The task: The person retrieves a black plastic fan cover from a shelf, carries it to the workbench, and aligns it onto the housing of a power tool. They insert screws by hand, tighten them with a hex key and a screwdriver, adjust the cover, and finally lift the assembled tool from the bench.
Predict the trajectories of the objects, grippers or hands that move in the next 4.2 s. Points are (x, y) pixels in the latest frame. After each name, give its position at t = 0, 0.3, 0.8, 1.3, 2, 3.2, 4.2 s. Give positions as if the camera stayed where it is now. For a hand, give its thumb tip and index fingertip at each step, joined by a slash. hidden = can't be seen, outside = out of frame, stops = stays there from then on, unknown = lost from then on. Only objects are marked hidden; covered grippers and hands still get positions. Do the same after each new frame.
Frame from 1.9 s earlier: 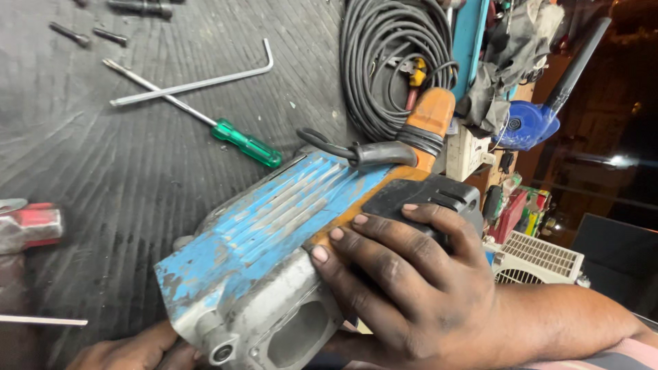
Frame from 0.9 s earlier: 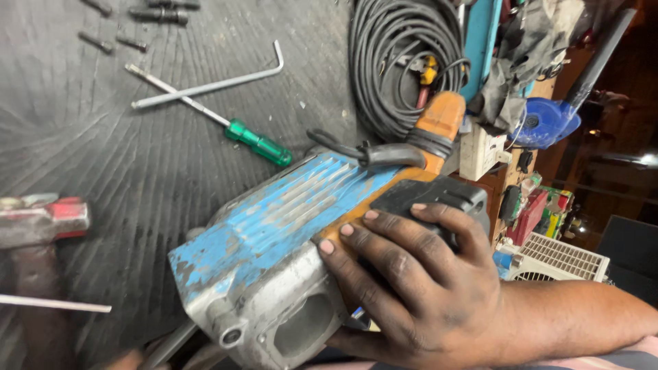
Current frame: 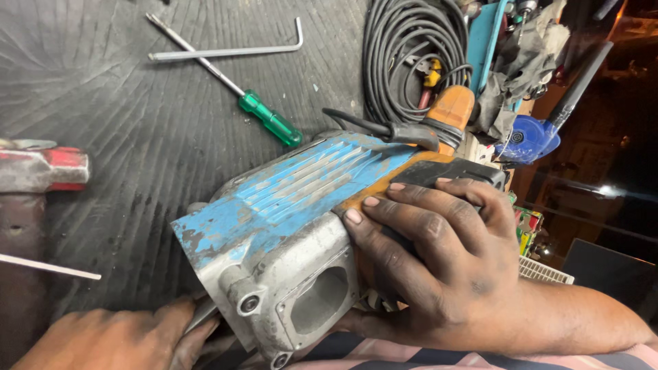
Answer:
long steel hex key: (200, 314) (198, 325) (166, 316) (207, 307) (195, 317) (169, 302) (189, 304)
left hand: (194, 342)/(173, 319) (178, 351)/(156, 324) (165, 334)/(139, 313) (173, 348)/(151, 336) (201, 332)/(182, 278) (123, 332)/(111, 309) (121, 341)/(132, 310)
right hand: (336, 304)/(357, 218) (334, 303)/(356, 221) (319, 305)/(346, 220) (329, 320)/(348, 222) (320, 316)/(350, 214) (325, 318)/(350, 215) (325, 312)/(344, 222)

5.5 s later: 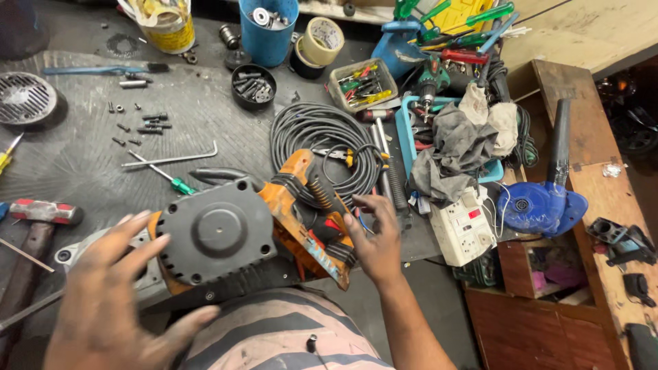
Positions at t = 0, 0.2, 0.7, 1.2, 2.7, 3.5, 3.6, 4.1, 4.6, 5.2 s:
orange and blue power tool: (216, 236) (239, 230) (253, 236) (198, 257) (197, 281) (128, 292) (144, 280) (160, 211) (144, 178) (212, 192)
left hand: (201, 308)/(151, 241) (255, 277)/(220, 176) (219, 286)/(199, 187) (156, 330)/(111, 231) (199, 295)/(192, 219) outside outside outside (9, 225)/outside (168, 236)/(111, 112)
right hand: (344, 220)/(353, 203) (335, 205)/(345, 181) (322, 222)/(330, 195) (291, 237)/(304, 196) (269, 280)/(253, 269) (328, 271)/(300, 215) (352, 269)/(322, 207) (317, 239)/(294, 181) (262, 205)/(251, 152) (305, 215)/(295, 183)

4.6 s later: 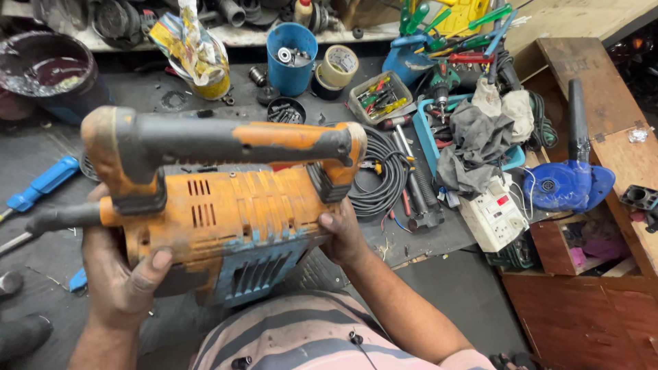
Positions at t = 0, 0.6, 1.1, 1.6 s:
orange and blue power tool: (231, 211) (280, 214) (282, 224) (301, 232)
left hand: (170, 259)/(134, 186) (270, 253)/(217, 166) (297, 264)/(291, 194) (318, 279)/(303, 211)
right hand: (327, 220)/(303, 176) (353, 222)/(338, 196) (302, 258)/(293, 270) (355, 296)/(350, 290)

